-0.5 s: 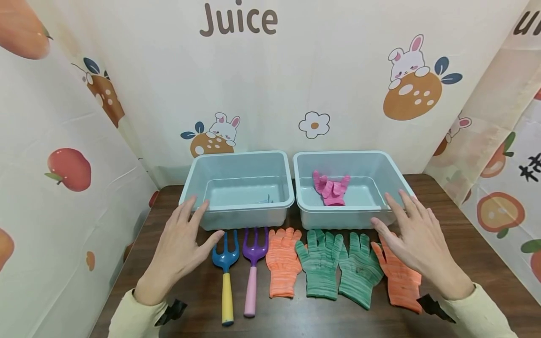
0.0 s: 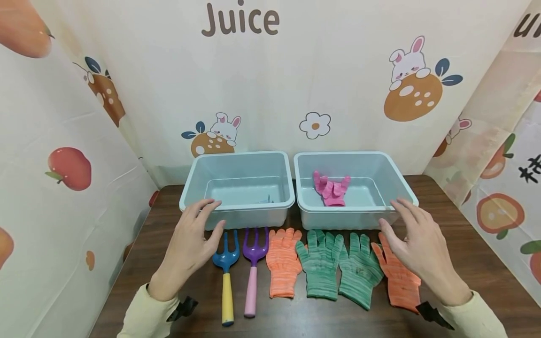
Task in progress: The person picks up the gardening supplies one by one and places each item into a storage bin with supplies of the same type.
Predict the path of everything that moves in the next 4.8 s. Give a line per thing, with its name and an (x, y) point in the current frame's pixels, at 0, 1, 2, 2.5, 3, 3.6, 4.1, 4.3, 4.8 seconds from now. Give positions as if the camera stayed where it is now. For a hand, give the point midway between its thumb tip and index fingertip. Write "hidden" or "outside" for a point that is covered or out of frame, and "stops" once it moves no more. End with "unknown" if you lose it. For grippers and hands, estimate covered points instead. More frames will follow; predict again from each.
left hand: (221, 215) (255, 224) (277, 251) (284, 262) (291, 273) (287, 279) stops

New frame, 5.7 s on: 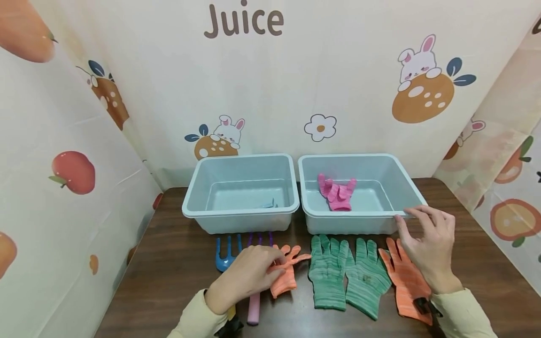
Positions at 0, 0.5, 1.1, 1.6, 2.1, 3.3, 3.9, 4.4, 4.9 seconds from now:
orange knit glove: (286, 267) (287, 266) (289, 263) (289, 258) (292, 253) (298, 246) (302, 243) (304, 238) (306, 233)
left hand: (284, 271) (285, 264) (289, 262) (288, 257) (291, 250) (295, 244) (298, 241) (300, 235) (302, 231)

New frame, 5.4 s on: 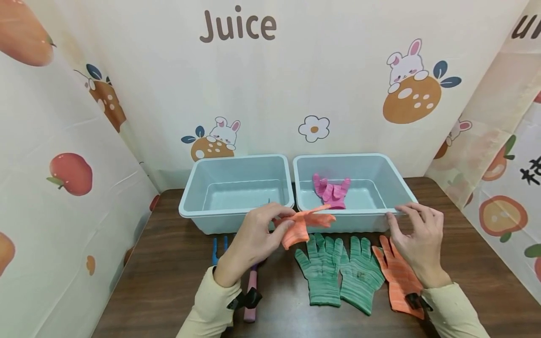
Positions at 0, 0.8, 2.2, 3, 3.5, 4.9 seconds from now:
orange knit glove: (302, 224) (304, 214) (321, 189) (325, 185) (327, 184) (330, 189)
left hand: (296, 222) (296, 211) (311, 186) (315, 185) (318, 183) (323, 188)

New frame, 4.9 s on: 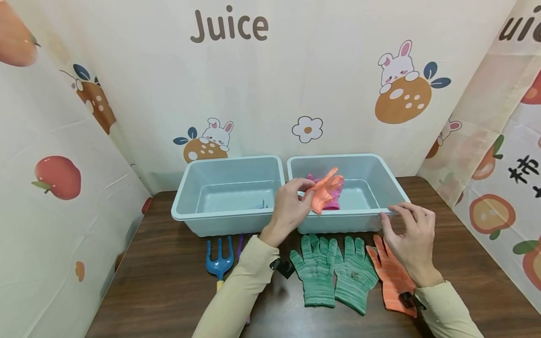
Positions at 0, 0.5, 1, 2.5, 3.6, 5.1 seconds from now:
orange knit glove: (323, 190) (327, 188) (330, 187) (319, 201) stops
left hand: (316, 189) (319, 185) (323, 183) (330, 193) (330, 219) (330, 263)

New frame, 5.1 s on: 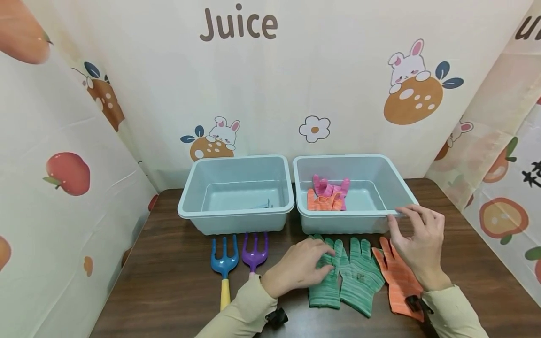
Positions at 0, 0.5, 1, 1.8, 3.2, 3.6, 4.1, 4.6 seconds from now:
left hand: (336, 264) (335, 264) (334, 267) (329, 276) (328, 275) (325, 275) (323, 273) (326, 269)

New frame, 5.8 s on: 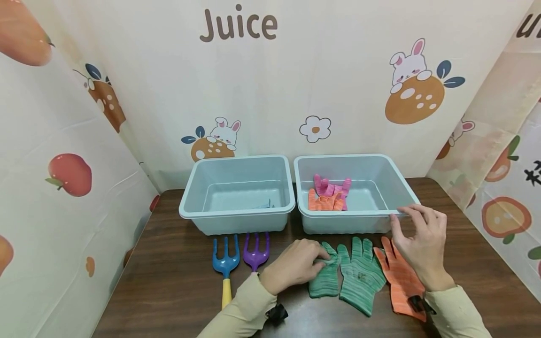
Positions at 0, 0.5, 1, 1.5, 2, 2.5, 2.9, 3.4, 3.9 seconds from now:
green knit glove: (325, 269) (327, 268) (328, 267) (330, 264) (331, 262) (331, 260) (333, 258) (334, 251) (336, 248)
left hand: (329, 264) (329, 262) (329, 261) (329, 256) (329, 254) (328, 251) (331, 248) (332, 241) (334, 239)

